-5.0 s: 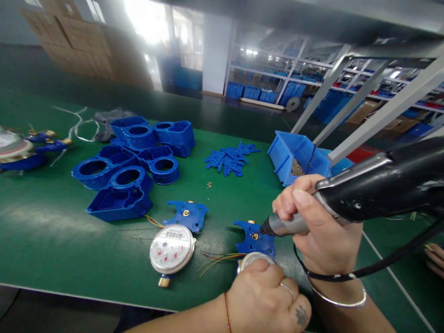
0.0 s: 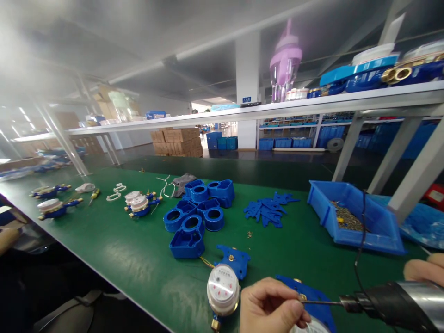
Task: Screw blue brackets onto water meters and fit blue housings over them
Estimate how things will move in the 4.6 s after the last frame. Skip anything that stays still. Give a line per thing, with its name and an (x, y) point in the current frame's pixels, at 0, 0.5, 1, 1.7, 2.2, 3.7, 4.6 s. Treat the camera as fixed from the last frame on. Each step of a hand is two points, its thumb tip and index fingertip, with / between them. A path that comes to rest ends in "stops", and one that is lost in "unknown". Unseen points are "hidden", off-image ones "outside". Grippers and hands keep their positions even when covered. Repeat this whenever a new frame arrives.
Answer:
silver and black electric screwdriver: hidden outside (372, 279) (277, 219) (273, 222) (252, 214) (243, 219)
water meter with blue bracket: (224, 285) (224, 285) (226, 287) (236, 303) (243, 320) (248, 329) (245, 318)

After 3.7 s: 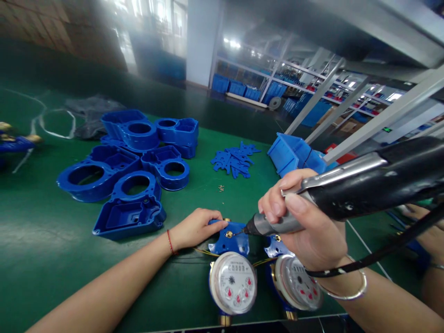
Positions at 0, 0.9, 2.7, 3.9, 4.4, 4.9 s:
silver and black electric screwdriver: (340, 194) (306, 200) hidden outside outside outside
water meter with blue bracket: (232, 277) (231, 273) (251, 256) stops
left hand: (227, 220)/(220, 229) (271, 318)/(255, 307) (215, 187)/(214, 189) (233, 200)/(236, 194) (302, 204)/(301, 202) (296, 214)/(293, 209)
right hand: (285, 195)/(285, 190) (271, 197)/(276, 194) unknown

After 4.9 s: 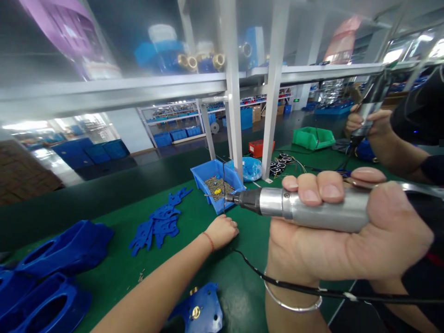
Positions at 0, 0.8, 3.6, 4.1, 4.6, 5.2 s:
silver and black electric screwdriver: (333, 207) (300, 229) hidden hidden hidden hidden
left hand: (237, 237)/(234, 233) (172, 257)/(176, 267) outside outside outside outside
right hand: (378, 185)/(363, 183) (396, 207)/(371, 194) unknown

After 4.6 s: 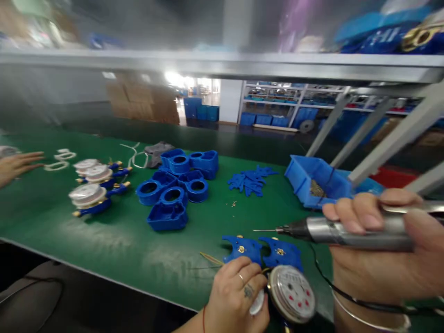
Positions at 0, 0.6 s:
left hand: (262, 292)/(270, 283) (269, 295)/(280, 291)

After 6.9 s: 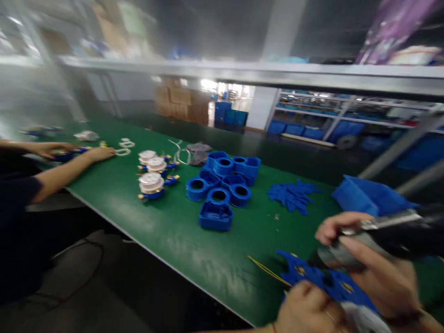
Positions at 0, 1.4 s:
silver and black electric screwdriver: (385, 236) (401, 237)
water meter with blue bracket: (303, 298) (311, 311)
left hand: outside/(338, 328) outside
right hand: (338, 233)/(335, 228) (335, 237)/(343, 237)

